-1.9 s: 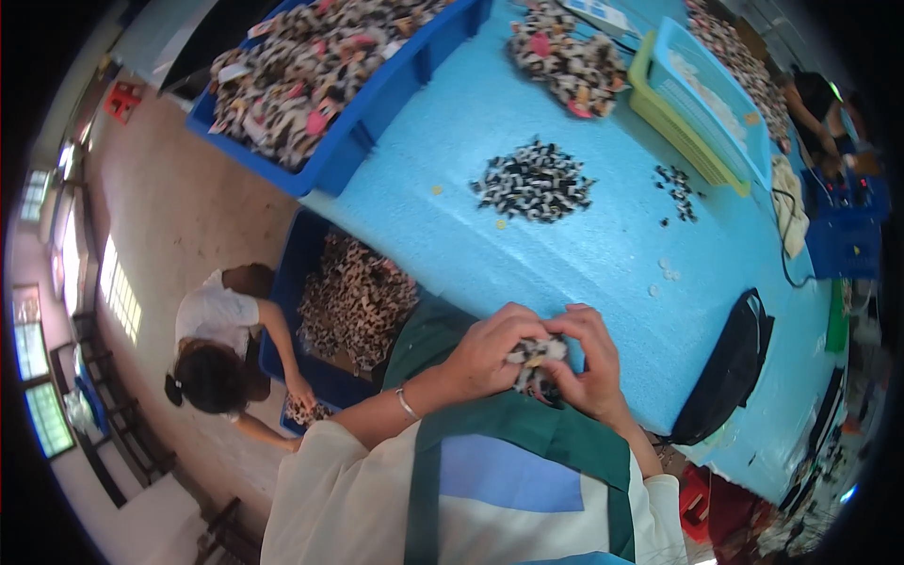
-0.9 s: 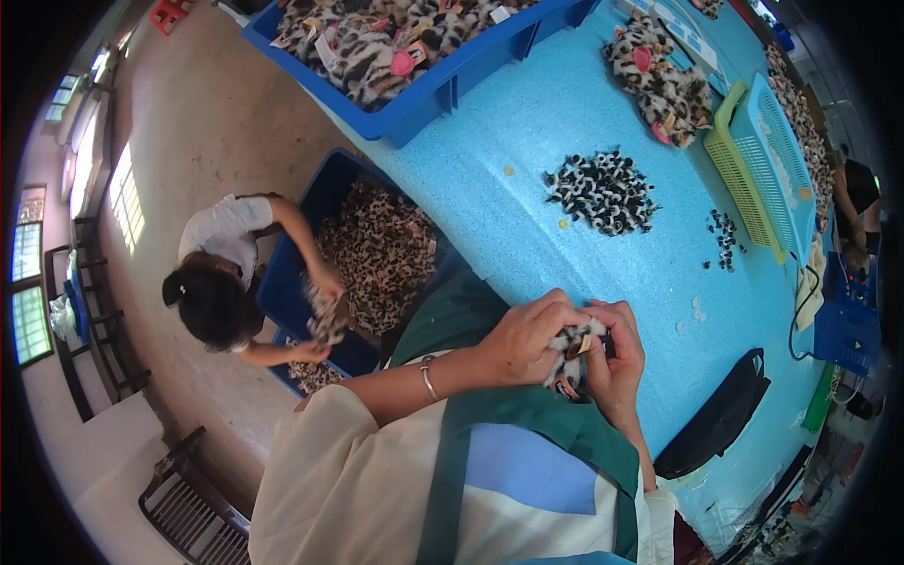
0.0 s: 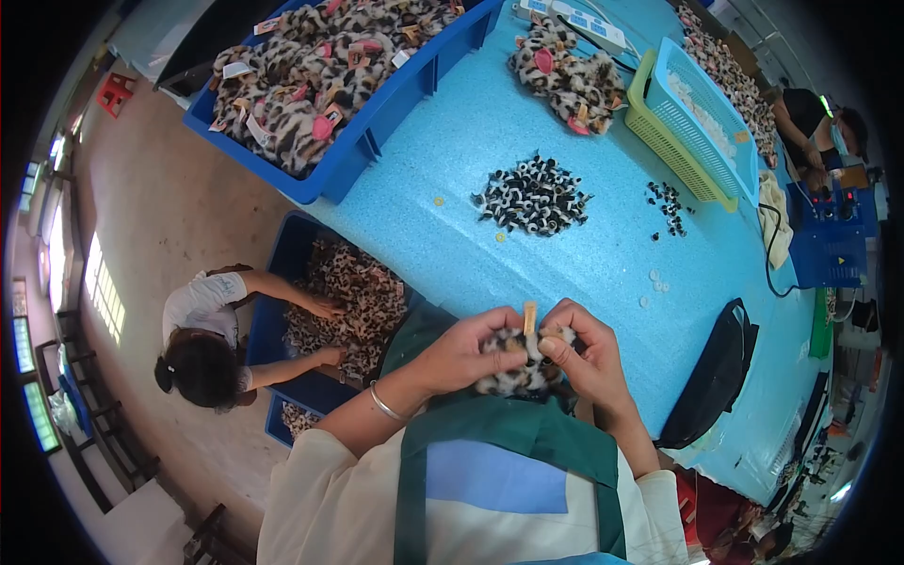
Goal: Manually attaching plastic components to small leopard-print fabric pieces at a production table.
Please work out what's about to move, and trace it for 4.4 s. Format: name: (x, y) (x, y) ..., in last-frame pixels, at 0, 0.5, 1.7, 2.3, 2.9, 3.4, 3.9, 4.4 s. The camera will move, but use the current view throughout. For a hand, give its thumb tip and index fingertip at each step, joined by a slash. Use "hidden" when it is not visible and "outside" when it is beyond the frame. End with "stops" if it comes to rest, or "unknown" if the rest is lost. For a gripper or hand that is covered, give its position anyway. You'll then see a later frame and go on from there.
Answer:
leopard-print plush piece: (523, 362) (510, 342) (522, 351) (540, 350) (547, 369) (551, 372) (555, 362) (554, 357)
left hand: (524, 367)/(530, 340) (502, 330)/(513, 309) (519, 331)/(531, 317) (516, 355)/(531, 342) (526, 364)/(544, 365) (543, 381)/(556, 379) (537, 374)/(551, 376) (537, 369)/(551, 373)
right hand: (551, 332)/(550, 334) (594, 235)/(591, 219) (542, 356)/(546, 344) (538, 353)/(550, 336) (559, 371)/(560, 373) (565, 378)/(570, 373) (553, 387)/(566, 385) (554, 390)/(565, 382)

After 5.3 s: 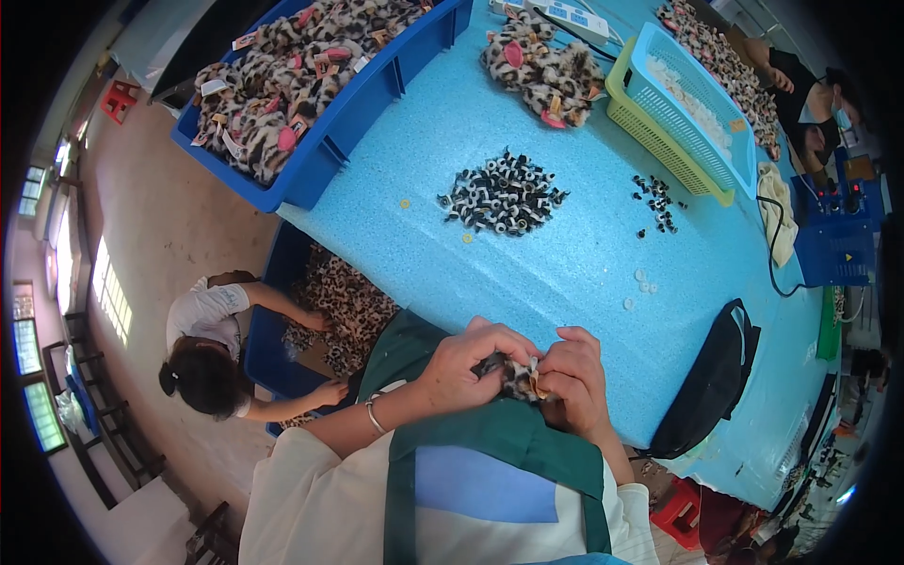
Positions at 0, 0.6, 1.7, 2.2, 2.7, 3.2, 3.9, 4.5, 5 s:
leopard-print plush piece: (520, 377) (517, 374) (515, 375) (524, 372) (502, 357) (485, 332) (480, 315) (392, 295) hidden
black plastic toy eye: hidden hidden hidden hidden (507, 364) (472, 335) hidden hidden hidden
small white plastic washer: (629, 304) (629, 304) (516, 357) hidden hidden hidden hidden hidden hidden
left hand: (505, 367)/(519, 362) (496, 358)/(510, 355) (488, 351)/(508, 355) (499, 360)/(510, 357) (489, 346)/(493, 332) (459, 315)/(481, 291) (462, 322)/(479, 296) (399, 331)/(373, 310) (369, 308)/(367, 299)
right hand: (533, 373)/(538, 375) (528, 390)/(537, 374) (528, 372)/(526, 346) (523, 368)/(525, 349) (532, 326)/(530, 327) (501, 317)/(515, 302) (481, 349)/(482, 333) (577, 136)/(580, 123) (613, 121)/(615, 120)

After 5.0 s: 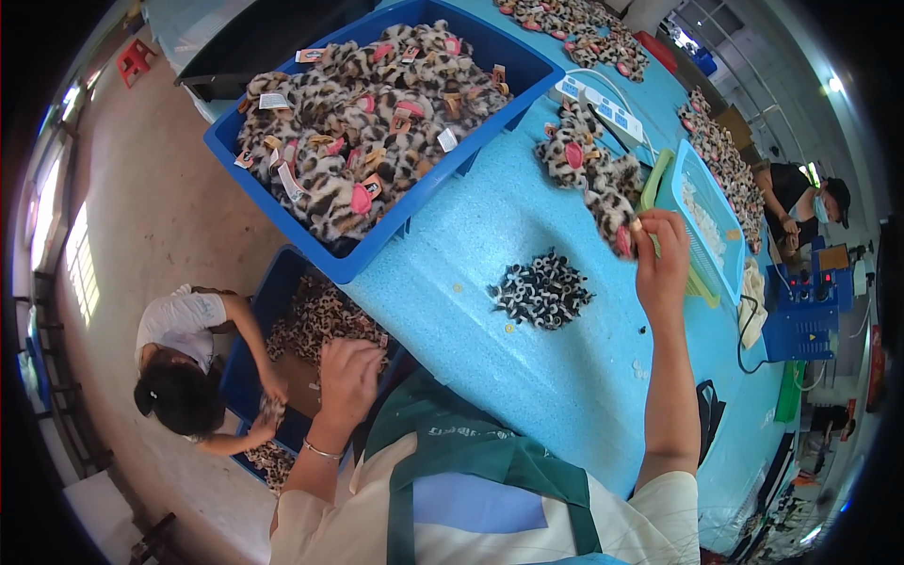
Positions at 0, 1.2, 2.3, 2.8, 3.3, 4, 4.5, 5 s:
leopard-print plush piece: (616, 219) (536, 412) (533, 445) (519, 426) (516, 408) (531, 406) (528, 440) (523, 436)
left hand: (380, 363)/(382, 355) (524, 419)/(521, 403) (520, 433)/(523, 408) (509, 419)/(510, 393) (496, 382)/(492, 371) (509, 397)/(522, 375) (523, 417)/(528, 403) (521, 420)/(522, 414)
right hand: (639, 230)/(641, 230) (538, 412)/(540, 404) (539, 416)/(542, 413) (539, 415)/(546, 408) (526, 407)/(540, 394) (527, 410)/(539, 389) (545, 413)/(539, 414) (541, 401)/(541, 399)

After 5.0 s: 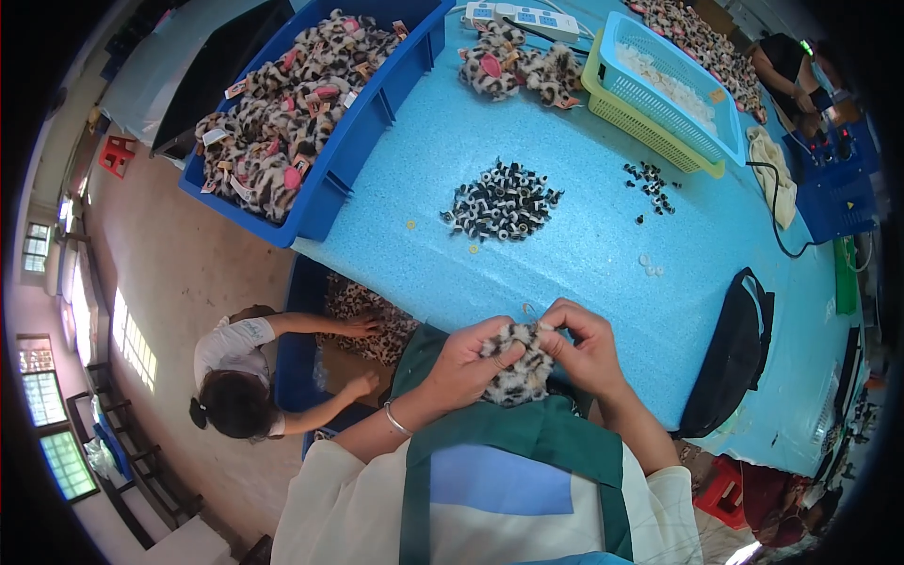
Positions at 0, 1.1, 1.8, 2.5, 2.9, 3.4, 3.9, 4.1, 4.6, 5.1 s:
leopard-print plush piece: (517, 364) (530, 343) (544, 363) (535, 365) (530, 360) (543, 381) (539, 382) (545, 382) (543, 376) (545, 366)
small white plastic washer: (658, 270) (658, 270) (658, 270) (659, 275) (627, 307) (572, 354) hidden hidden hidden hidden
left hand: (521, 349)/(525, 344) (519, 309)/(537, 305) (531, 365)/(537, 357) (527, 362)/(547, 357) (522, 356)/(543, 351) (541, 385)/(559, 381) (536, 380)/(557, 373) (539, 383)/(561, 378) (533, 373)/(539, 359) (532, 364)/(537, 352)
right hand: (546, 325)/(546, 324) (556, 346)/(557, 331) (561, 355)/(565, 340) (655, 286)/(662, 271) (612, 388)/(621, 360) (576, 348)/(568, 345) (560, 371)/(554, 358) (564, 362)/(555, 355) (549, 368)/(546, 359) (550, 358)/(548, 345)

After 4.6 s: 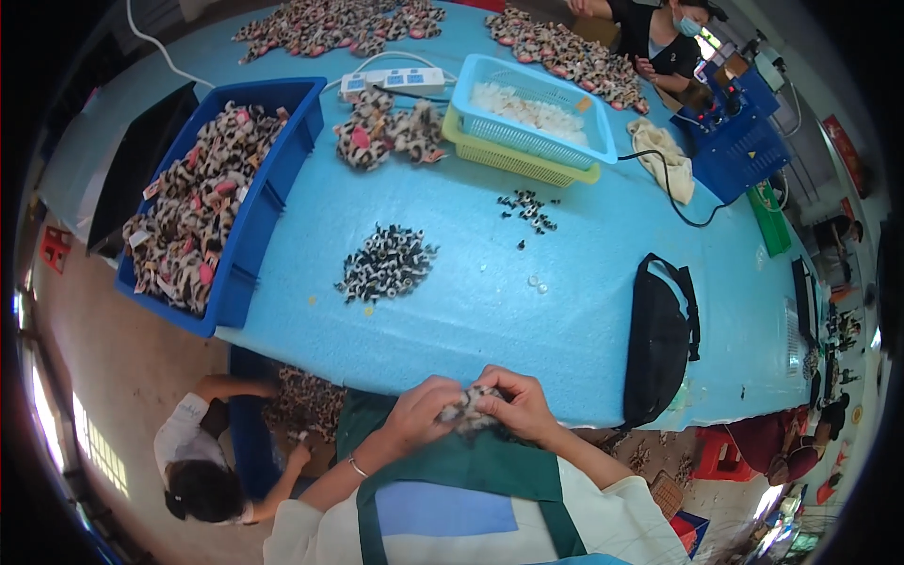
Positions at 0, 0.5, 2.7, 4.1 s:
leopard-print plush piece: (472, 410) (473, 400) (440, 417) (450, 401)
left hand: (463, 409)/(461, 394) (461, 401)/(460, 388) (436, 397)/(442, 383) (445, 412)/(449, 393)
right hand: (475, 401)/(471, 393) (474, 391)/(471, 380) (457, 412)/(451, 395) (463, 261)/(453, 243)

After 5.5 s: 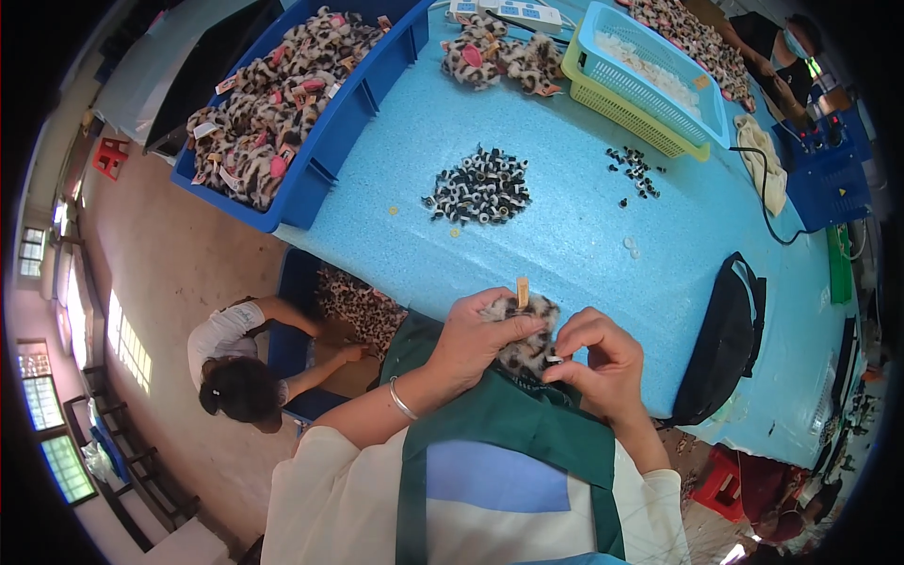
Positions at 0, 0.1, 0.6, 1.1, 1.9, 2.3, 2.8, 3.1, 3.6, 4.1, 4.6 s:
leopard-print plush piece: (523, 336) (528, 335) (544, 338) (556, 378) (539, 365) (545, 357) (531, 354) (532, 355) (526, 359) (528, 383) (524, 376)
small white plastic washer: (634, 253) (634, 253) (634, 253) (634, 253) (634, 253) (634, 253) (634, 253) (634, 253) (601, 298) (556, 353) hidden
left hand: (536, 314)/(535, 308) (541, 316)/(541, 310) (546, 339)/(549, 321) (553, 396)/(569, 366) (545, 369)/(567, 353) (546, 362)/(559, 348) (533, 357)/(540, 339) (521, 348)/(550, 336) (518, 350)/(546, 344) (526, 381)/(548, 381) (526, 367)/(534, 359)
right hand: (542, 371)/(562, 351) (535, 369)/(554, 350) (547, 343)/(568, 328) (558, 381)/(576, 372) (560, 375)/(565, 364) (556, 367)/(578, 334) (547, 358)/(558, 335) (596, 315)/(600, 303) (586, 372)/(606, 335) (557, 356)/(555, 346) (549, 356)/(540, 345)

